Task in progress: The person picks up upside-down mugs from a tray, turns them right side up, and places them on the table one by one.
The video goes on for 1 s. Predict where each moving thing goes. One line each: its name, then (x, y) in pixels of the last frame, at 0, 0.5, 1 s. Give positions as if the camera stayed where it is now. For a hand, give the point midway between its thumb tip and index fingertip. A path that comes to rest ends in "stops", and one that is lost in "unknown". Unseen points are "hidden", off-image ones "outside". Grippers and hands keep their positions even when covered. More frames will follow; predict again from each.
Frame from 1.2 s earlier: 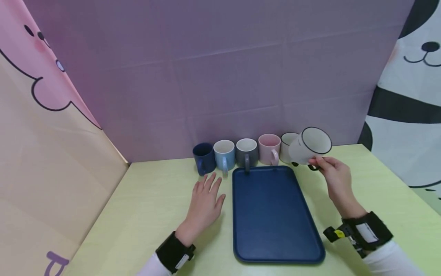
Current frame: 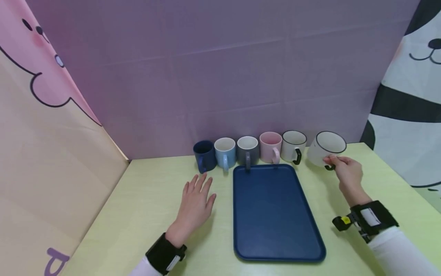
right hand: (330, 153) (326, 150) (323, 148)

